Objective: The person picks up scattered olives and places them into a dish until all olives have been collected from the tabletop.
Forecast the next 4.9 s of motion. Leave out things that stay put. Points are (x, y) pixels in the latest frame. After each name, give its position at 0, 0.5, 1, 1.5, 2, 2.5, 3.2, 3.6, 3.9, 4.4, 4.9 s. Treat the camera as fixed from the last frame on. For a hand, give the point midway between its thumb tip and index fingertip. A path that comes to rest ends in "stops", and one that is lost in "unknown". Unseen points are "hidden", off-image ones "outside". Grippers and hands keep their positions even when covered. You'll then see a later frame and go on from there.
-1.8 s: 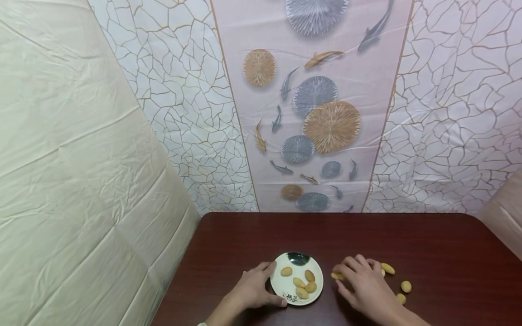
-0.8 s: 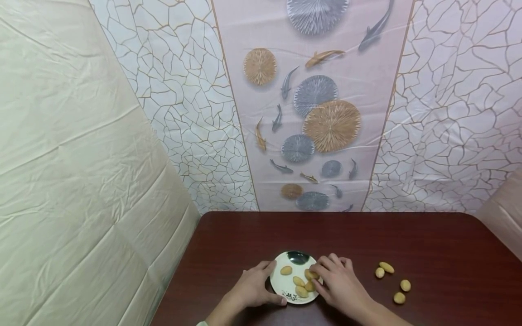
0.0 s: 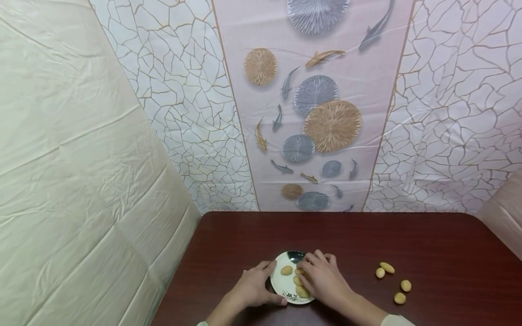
yellow-green olive: (380, 273) (380, 273) (380, 273) (380, 273) (380, 273) hidden hidden hidden (380, 273) (375, 275) (359, 276)
right hand: (302, 271) (303, 273) (312, 272) (326, 274) (336, 274) (349, 273) (370, 274) (378, 272) (380, 274) (375, 276) (358, 277)

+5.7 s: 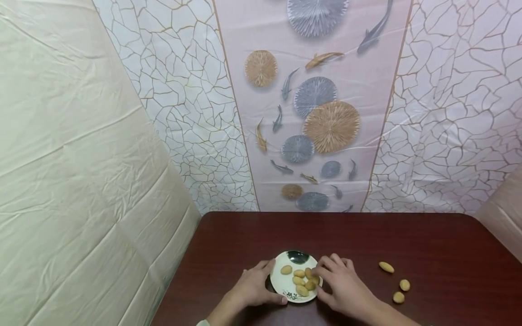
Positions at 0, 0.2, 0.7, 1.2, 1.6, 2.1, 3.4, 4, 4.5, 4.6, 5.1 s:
yellow-green olive: (315, 280) (308, 281) (301, 283) (294, 286) (292, 287) (292, 290) stops
right hand: (317, 281) (310, 281) (302, 284) (297, 288) (295, 289) (295, 288) (332, 281) (348, 279) (362, 281) (365, 282) (377, 280)

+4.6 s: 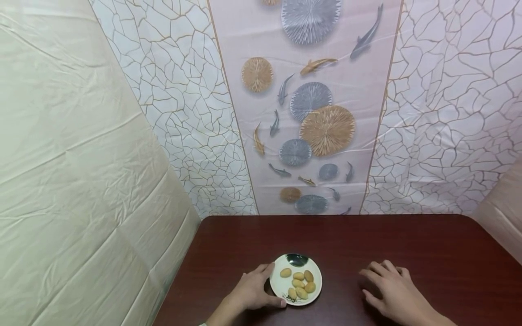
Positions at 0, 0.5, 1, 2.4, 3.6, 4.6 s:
long yellow-green olive: (384, 268) (384, 268) (384, 268) (383, 268) (357, 267) (321, 270)
right hand: (363, 283) (375, 281) (386, 275) (384, 267) (360, 268) (323, 271)

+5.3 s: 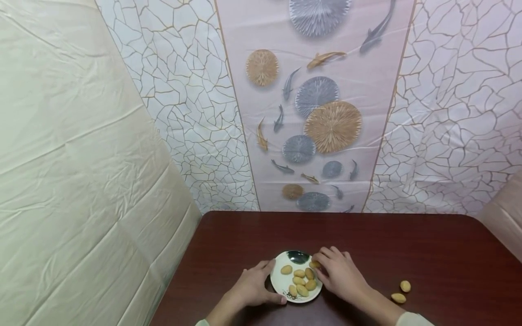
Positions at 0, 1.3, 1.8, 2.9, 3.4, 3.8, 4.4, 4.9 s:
long yellow-green olive: (316, 264) (300, 267) stops
yellow-green olive: (398, 298) (398, 298) (398, 298) (398, 298) (398, 298) (398, 298) (393, 296) (365, 286)
right hand: (317, 265) (322, 264) (335, 268) (371, 289) (385, 297) (390, 299) (386, 295) (359, 286)

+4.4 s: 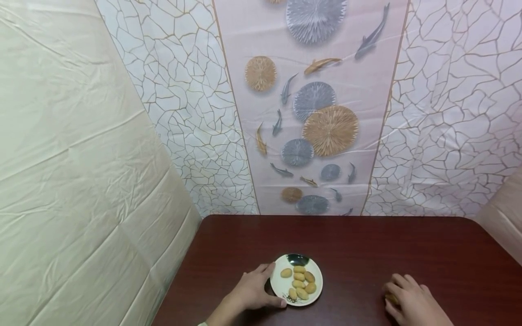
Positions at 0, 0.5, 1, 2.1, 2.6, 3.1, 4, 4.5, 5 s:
yellow-green olive: (391, 298) (363, 288) (325, 281) (283, 286) stops
round yellow-green olive: (404, 288) (404, 288) (404, 288) (404, 288) (404, 288) (404, 288) (404, 288) (404, 288) (349, 277)
right hand: (385, 297) (358, 288) (322, 281) (284, 285) (308, 283) (353, 284) (392, 283) (397, 284) (348, 276)

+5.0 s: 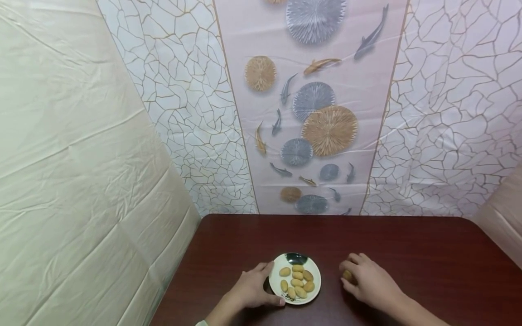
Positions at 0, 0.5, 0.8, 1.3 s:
round yellow-green olive: (347, 275) (307, 272) (291, 274) (286, 275)
right hand: (346, 275) (307, 271) (292, 275) (289, 276)

